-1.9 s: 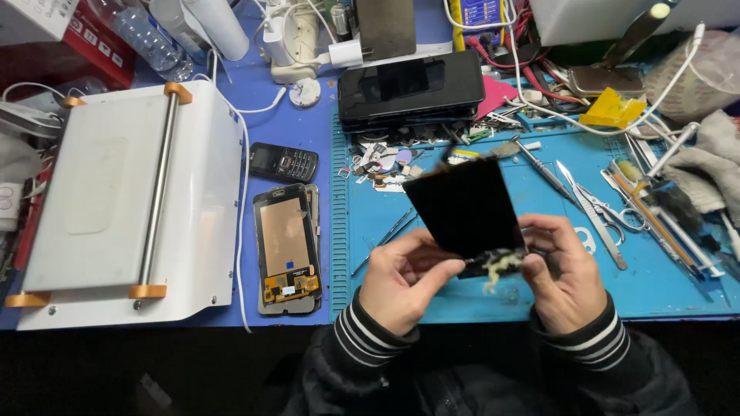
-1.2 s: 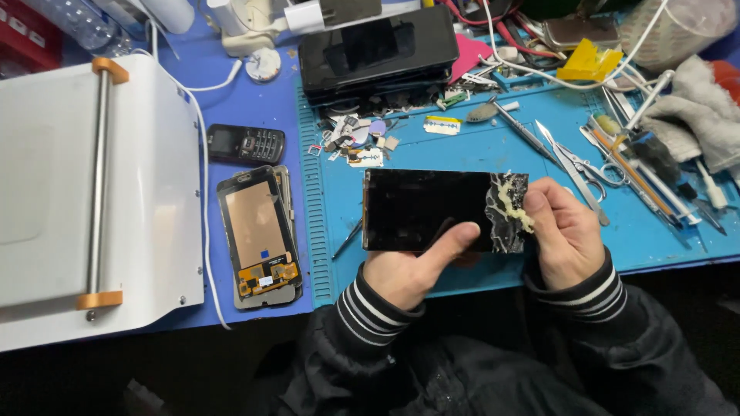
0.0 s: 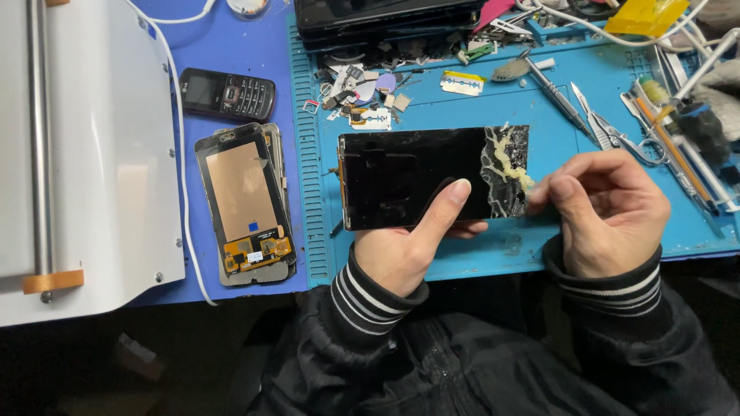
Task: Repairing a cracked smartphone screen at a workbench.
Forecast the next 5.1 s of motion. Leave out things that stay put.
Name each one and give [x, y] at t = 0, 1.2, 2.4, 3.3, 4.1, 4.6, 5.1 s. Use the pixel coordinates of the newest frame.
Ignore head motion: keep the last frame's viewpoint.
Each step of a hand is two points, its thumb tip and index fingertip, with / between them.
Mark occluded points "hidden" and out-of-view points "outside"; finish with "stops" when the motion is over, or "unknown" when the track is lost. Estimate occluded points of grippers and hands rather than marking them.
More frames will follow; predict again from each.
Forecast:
black phone display panel with glue residue: [435, 177] [427, 172] [406, 160] [402, 158] [405, 174] [421, 173] [416, 170]
left hand: [465, 195]/[466, 184] [462, 189]/[468, 204] [431, 173]/[440, 164] [430, 170]/[436, 157] [433, 187]/[440, 168] [453, 189]/[455, 166] [453, 186]/[454, 161]
right hand: [555, 178]/[570, 173] [643, 201]/[635, 196] [520, 225]/[518, 210] [538, 198]/[551, 177] [570, 245]/[559, 209] unknown

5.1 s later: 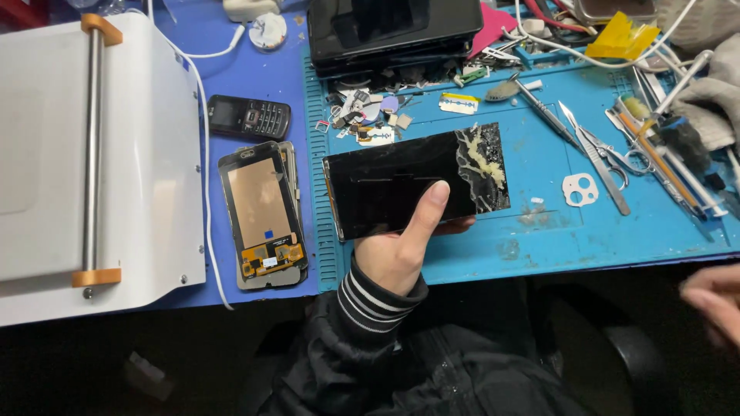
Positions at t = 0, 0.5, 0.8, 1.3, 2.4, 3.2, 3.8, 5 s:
left hand: [450, 195]/[451, 174] [461, 191]/[447, 172] [455, 201]/[446, 184] [456, 196]/[459, 189] [454, 196]/[461, 198] [453, 198]/[458, 188] [449, 194]/[463, 204] [447, 195]/[461, 202]
right hand: [687, 291]/[682, 309] [476, 227]/[474, 183] [481, 227]/[476, 233] [513, 196]/[487, 229] [504, 199]/[499, 234] [487, 212]/[478, 219] [503, 216]/[467, 216] [510, 216]/[476, 228]

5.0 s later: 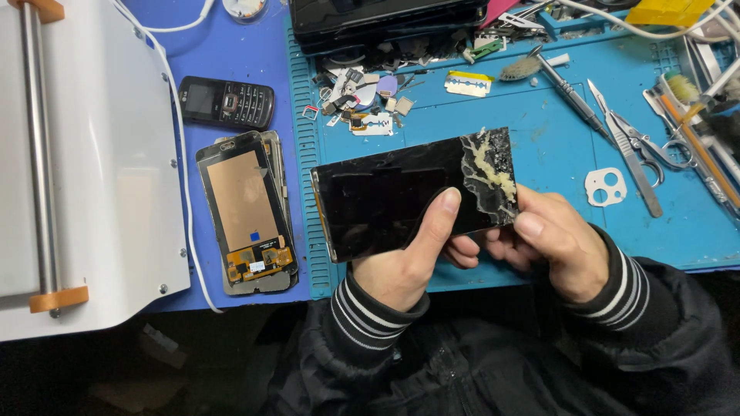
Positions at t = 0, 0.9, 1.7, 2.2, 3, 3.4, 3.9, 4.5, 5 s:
black phone display panel with glue residue: [414, 194] [422, 197] [419, 196] [428, 206] [423, 207] [423, 207] [423, 203] [418, 206] [418, 208]
left hand: [452, 199]/[469, 205] [460, 204]/[469, 212] [457, 204]/[474, 217] [459, 205]/[481, 214] [457, 205]/[485, 224] [458, 202]/[487, 225] [457, 205]/[462, 181] [455, 205]/[474, 218] [456, 209]/[474, 214]
right hand: [527, 221]/[485, 228] [495, 216]/[488, 235] [515, 210]/[495, 235] [493, 212]/[468, 195] [507, 215]/[475, 209] [486, 215]/[463, 204] [479, 236]/[472, 200] [507, 199]/[451, 178] [495, 205]/[460, 199]

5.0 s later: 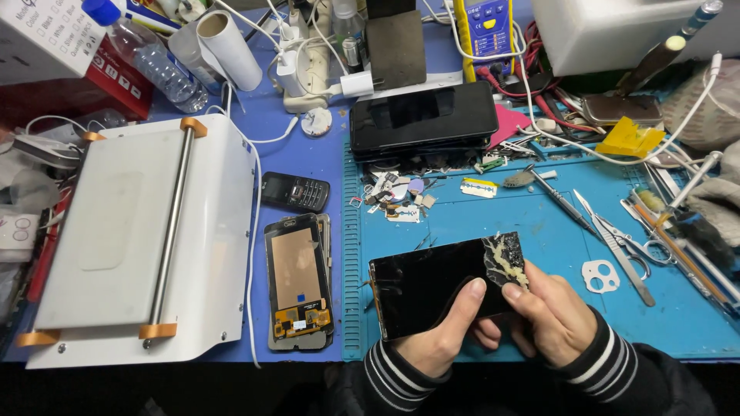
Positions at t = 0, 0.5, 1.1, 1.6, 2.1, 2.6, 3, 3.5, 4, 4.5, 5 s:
black phone display panel with glue residue: [447, 284] [449, 286] [450, 285] [447, 286] [436, 272] [435, 265] [437, 272] [446, 270] [435, 271] [428, 281] [426, 277]
left hand: [479, 285]/[494, 291] [481, 286]/[494, 290] [482, 283]/[496, 285] [482, 278]/[498, 286] [464, 270]/[486, 293] [462, 263]/[487, 290] [474, 273]/[489, 279] [474, 272]/[492, 293] [470, 273]/[481, 273] [477, 278]/[470, 267] [473, 279]/[481, 297]
right hand: [511, 286]/[482, 280] [515, 286]/[483, 292] [513, 284]/[478, 289] [507, 288]/[477, 278] [539, 261]/[516, 260] [533, 266]/[539, 259] [505, 291]/[510, 284] [521, 282]/[497, 274] [503, 278]/[518, 289] [492, 307]/[502, 305] [504, 288]/[494, 308]

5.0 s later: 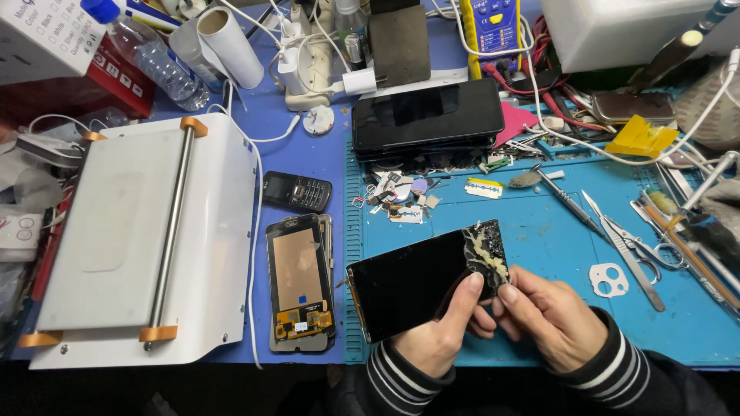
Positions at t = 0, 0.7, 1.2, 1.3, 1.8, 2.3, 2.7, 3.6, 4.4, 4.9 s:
black phone display panel with glue residue: [428, 280] [439, 276] [444, 284] [443, 282] [441, 285] [437, 281] [439, 278] [431, 279] [427, 277] [426, 273]
left hand: [475, 282]/[483, 300] [480, 284]/[478, 324] [479, 285]/[480, 323] [477, 286]/[479, 321] [483, 287]/[480, 328] [480, 285]/[483, 316] [479, 285]/[484, 316] [477, 284]/[480, 308] [473, 281]/[476, 300] [477, 278]/[479, 288]
right hand: [507, 291]/[496, 311] [515, 302]/[521, 337] [508, 314]/[529, 351] [511, 312]/[523, 350] [508, 310]/[520, 346] [497, 304]/[492, 333] [531, 302]/[503, 334] [493, 303]/[507, 314] [522, 291]/[496, 286] [513, 283]/[495, 292]

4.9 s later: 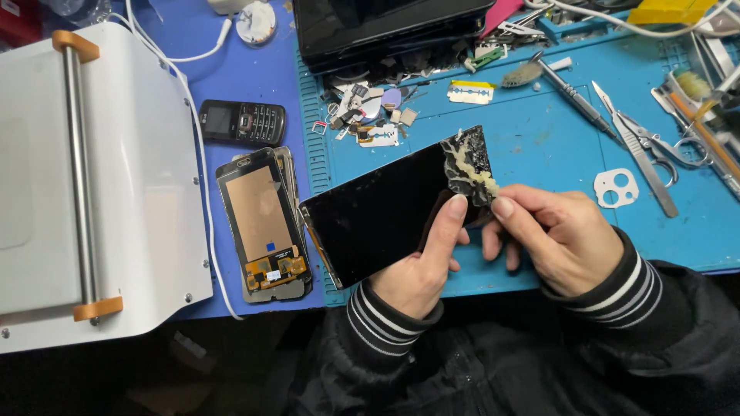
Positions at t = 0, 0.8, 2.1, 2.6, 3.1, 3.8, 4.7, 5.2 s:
left hand: [458, 207]/[461, 218] [460, 207]/[462, 214] [457, 209]/[460, 218] [471, 216]/[470, 224] [455, 206]/[461, 227] stops
right hand: [501, 208]/[481, 219] [506, 210]/[481, 207] [504, 209]/[480, 227] [497, 217]/[487, 221] [538, 195]/[491, 204] [531, 197]/[485, 212] [496, 220]/[499, 220] [509, 204]/[489, 210]

